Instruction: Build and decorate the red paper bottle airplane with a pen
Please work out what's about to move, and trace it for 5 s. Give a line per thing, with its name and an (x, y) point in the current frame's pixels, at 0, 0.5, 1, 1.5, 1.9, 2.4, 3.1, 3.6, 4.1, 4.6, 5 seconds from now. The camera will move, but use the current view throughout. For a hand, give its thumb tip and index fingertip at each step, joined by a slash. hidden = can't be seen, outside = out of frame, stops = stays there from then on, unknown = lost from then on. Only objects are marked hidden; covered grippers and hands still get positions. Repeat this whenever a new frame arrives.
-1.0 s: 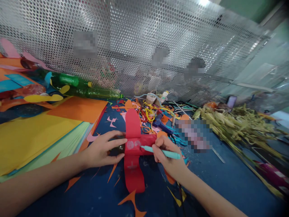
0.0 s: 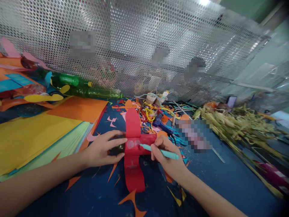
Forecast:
light blue pen: (159, 151) (159, 153) (160, 152) (158, 151) (158, 153) (159, 151) (157, 152) (157, 152) (157, 152) (171, 148) (166, 146)
right hand: (152, 145)/(157, 150) (151, 146)/(157, 152) (152, 145)/(158, 151) (150, 146)/(156, 151) (150, 147)/(156, 151) (151, 146)/(157, 150) (150, 147)/(155, 151) (149, 148)/(154, 151) (150, 147)/(154, 151) (167, 138)/(166, 144) (158, 137)/(162, 145)

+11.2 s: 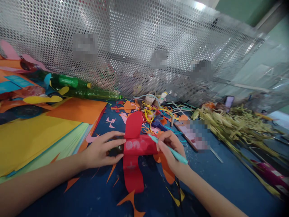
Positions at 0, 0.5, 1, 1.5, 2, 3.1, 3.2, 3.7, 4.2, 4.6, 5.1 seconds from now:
light blue pen: (168, 149) (163, 148) (161, 150) (160, 149) (161, 149) (161, 148) (161, 149) (161, 149) (175, 143) (165, 147) (164, 146)
right hand: (159, 141)/(160, 147) (153, 141)/(161, 146) (151, 143)/(158, 148) (151, 143)/(158, 148) (151, 144)/(160, 149) (151, 144)/(159, 148) (152, 145)/(159, 149) (151, 145)/(160, 149) (169, 130)/(167, 136) (154, 139)/(160, 144) (153, 141)/(161, 145)

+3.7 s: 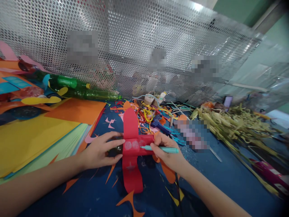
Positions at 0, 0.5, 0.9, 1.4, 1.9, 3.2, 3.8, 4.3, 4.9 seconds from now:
light blue pen: (160, 149) (173, 142) (164, 147) (163, 146) (163, 147) (164, 146) (170, 153) (169, 141) (167, 142)
right hand: (150, 145)/(159, 149) (167, 130)/(165, 136) (153, 139)/(159, 143) (152, 141)/(160, 145) (152, 141)/(161, 146) (153, 141)/(161, 145) (159, 143)/(161, 145) (158, 132)/(165, 141) (156, 135)/(163, 142)

